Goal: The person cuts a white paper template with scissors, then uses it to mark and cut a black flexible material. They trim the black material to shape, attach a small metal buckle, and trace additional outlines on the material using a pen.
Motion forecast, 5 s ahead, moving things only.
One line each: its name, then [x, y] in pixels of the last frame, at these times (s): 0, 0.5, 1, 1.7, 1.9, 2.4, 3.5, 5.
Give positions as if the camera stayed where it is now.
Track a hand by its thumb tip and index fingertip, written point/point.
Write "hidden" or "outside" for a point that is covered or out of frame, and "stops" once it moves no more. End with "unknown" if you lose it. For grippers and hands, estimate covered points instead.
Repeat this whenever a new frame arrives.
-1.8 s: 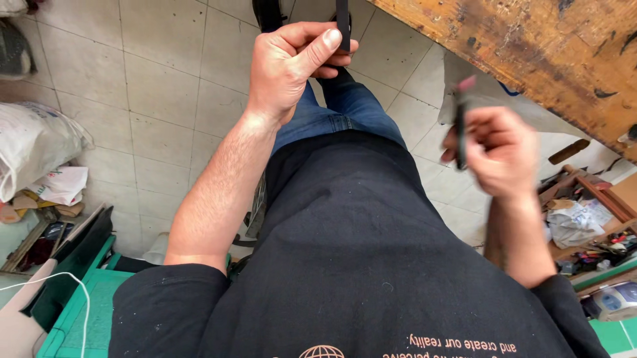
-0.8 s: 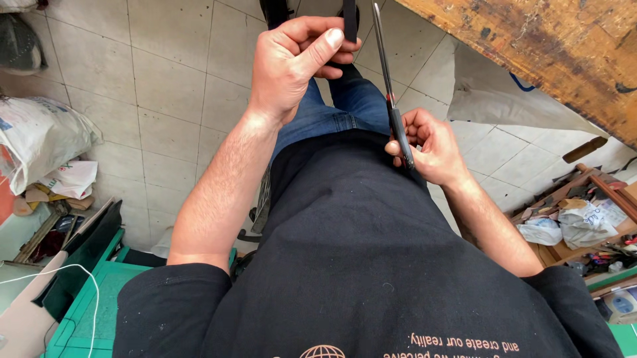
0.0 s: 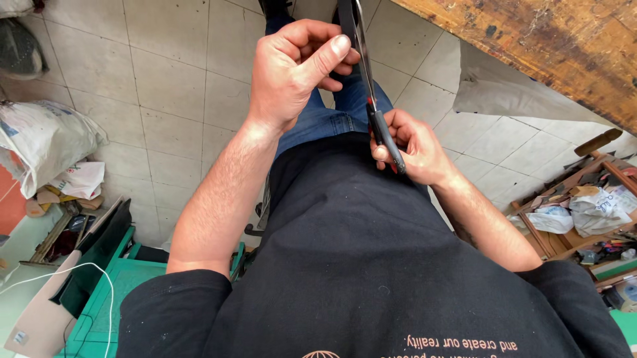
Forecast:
scissors with black and red handles: [371, 103] [370, 105] [371, 105] [397, 108] [398, 112] [394, 106] [408, 102] [429, 139]
black branched cut-out strap piece: [346, 20] [350, 19] [351, 19] outside outside outside [398, 20] [438, 115]
left hand: [344, 44]/[345, 38] [352, 46]/[350, 48] [355, 49]/[351, 53] [320, 15]/[309, 9] outside [349, 36]/[339, 24] outside [428, 69]/[411, 79]
right hand: [373, 153]/[378, 137] [373, 154]/[375, 139] [371, 154]/[377, 138] [392, 155]/[404, 141] [394, 157]/[406, 144] [393, 153]/[406, 139] [401, 151]/[414, 138] [429, 177]/[421, 164]

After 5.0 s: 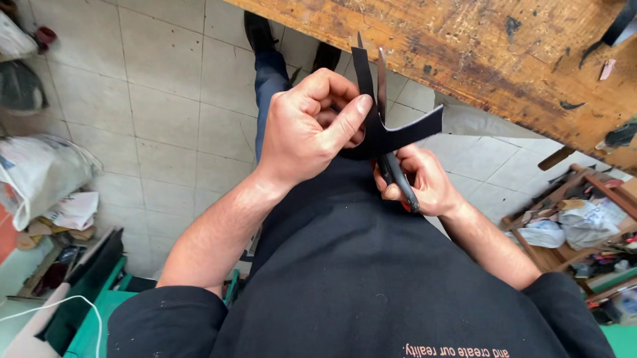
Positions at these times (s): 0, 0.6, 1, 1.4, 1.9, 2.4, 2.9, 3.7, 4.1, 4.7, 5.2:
left hand: [367, 102]/[356, 110] [365, 104]/[352, 113] [365, 101]/[351, 106] [357, 89]/[351, 97] [361, 91]/[353, 102] [359, 90]/[350, 101] [360, 93]/[350, 103] stops

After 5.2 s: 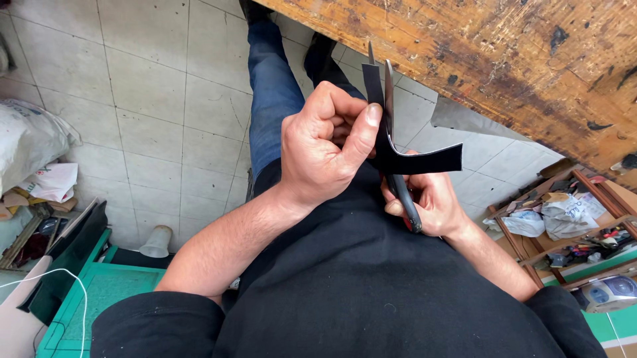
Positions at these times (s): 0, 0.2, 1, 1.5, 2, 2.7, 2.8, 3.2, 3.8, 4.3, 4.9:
scissors with black and red handles: [395, 179] [393, 178] [391, 178] [392, 175] [394, 179] [397, 186] [398, 186] [396, 185] [394, 183] [396, 151] [394, 154]
black branched cut-out strap piece: [391, 160] [389, 159] [386, 158] [386, 156] [389, 161] [389, 168] [389, 168] [389, 168] [386, 165] [392, 173] [390, 174]
left hand: [375, 113]/[361, 121] [373, 113]/[360, 121] [371, 111]/[358, 119] [359, 103]/[360, 111] [368, 107]/[359, 113] [372, 116]/[361, 123] [372, 116]/[362, 123] [371, 116]/[361, 123] [368, 113]/[358, 120] [376, 121]/[367, 125] [374, 121]/[365, 126]
right hand: [389, 208]/[397, 203] [384, 206]/[395, 200] [381, 204]/[393, 202] [383, 204]/[394, 200] [387, 207]/[394, 200] [386, 208]/[391, 179] [386, 208]/[391, 179] [384, 208]/[390, 178] [384, 205]/[390, 196] [388, 208]/[396, 183] [385, 207]/[392, 182]

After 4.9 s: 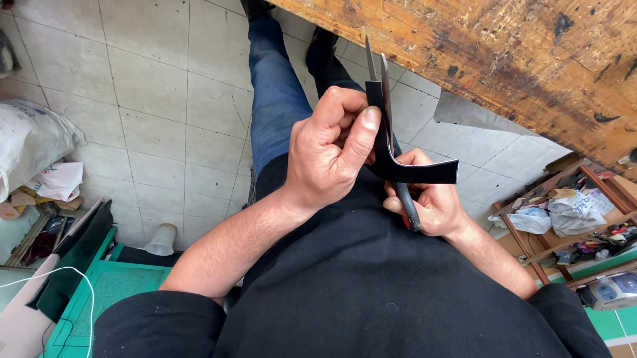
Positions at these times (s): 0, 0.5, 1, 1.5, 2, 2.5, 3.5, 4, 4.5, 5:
scissors with black and red handles: [394, 149] [395, 150] [395, 150] [400, 153] [398, 153] [395, 153] [392, 153] [395, 156] [394, 162] [396, 166]
black branched cut-out strap piece: [389, 169] [393, 171] [391, 174] [396, 176] [393, 179] [390, 177] [386, 177] [390, 181] [389, 185] [389, 188]
left hand: [372, 115]/[363, 120] [366, 110]/[367, 114] [370, 107]/[367, 111] [379, 115]/[370, 119] [377, 115]/[371, 121] [373, 114]/[367, 120] [369, 114]/[366, 119] [375, 110]/[371, 121] [372, 119]/[371, 129] [376, 126]/[375, 132]

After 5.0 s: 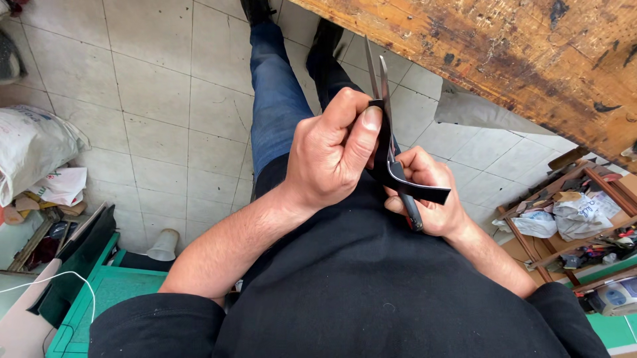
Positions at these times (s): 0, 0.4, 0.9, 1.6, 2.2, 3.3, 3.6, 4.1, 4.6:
scissors with black and red handles: [393, 156] [394, 157] [394, 156] [393, 154] [579, 6] [598, 12] stops
black branched cut-out strap piece: [385, 176] [385, 174] [385, 172] [389, 166] [458, 220] [407, 163] [318, 105] hidden outside
left hand: [372, 114]/[372, 121] [373, 114]/[373, 122] [374, 109]/[373, 119] [379, 101]/[375, 114] [449, 171]/[438, 137] outside/[351, 26] unknown
right hand: [387, 204]/[396, 179] [387, 203]/[396, 179] [386, 201]/[396, 179] [381, 190]/[400, 177] [553, 79]/[583, 70] [383, 165]/[363, 141] [316, 100]/[299, 79] outside outside

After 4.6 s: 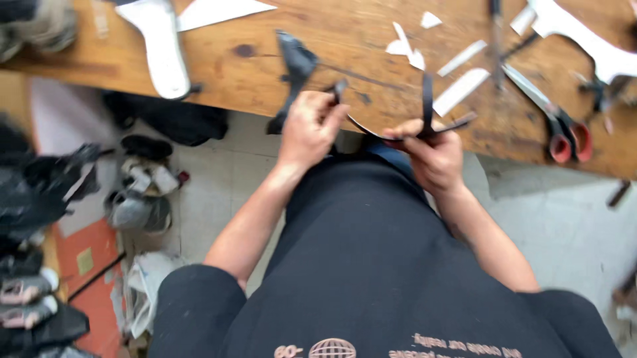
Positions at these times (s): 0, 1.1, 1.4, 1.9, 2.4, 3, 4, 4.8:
black branched cut-out strap piece: [423, 132] [375, 113] [365, 125] [413, 181] [563, 184] outside outside outside
black sandal strap with metal buckle: [609, 92] [609, 92] [609, 92] [609, 92] [609, 92] [609, 92] outside outside
left hand: [345, 108]/[337, 100] [277, 81]/[279, 70] [215, 88]/[222, 90] [289, 106]/[293, 105] [528, 104]/[538, 99] outside outside outside
right hand: [406, 138]/[406, 129] [421, 92]/[430, 83] [403, 104]/[405, 102] [439, 168]/[443, 166] [589, 178]/[589, 176] outside outside outside

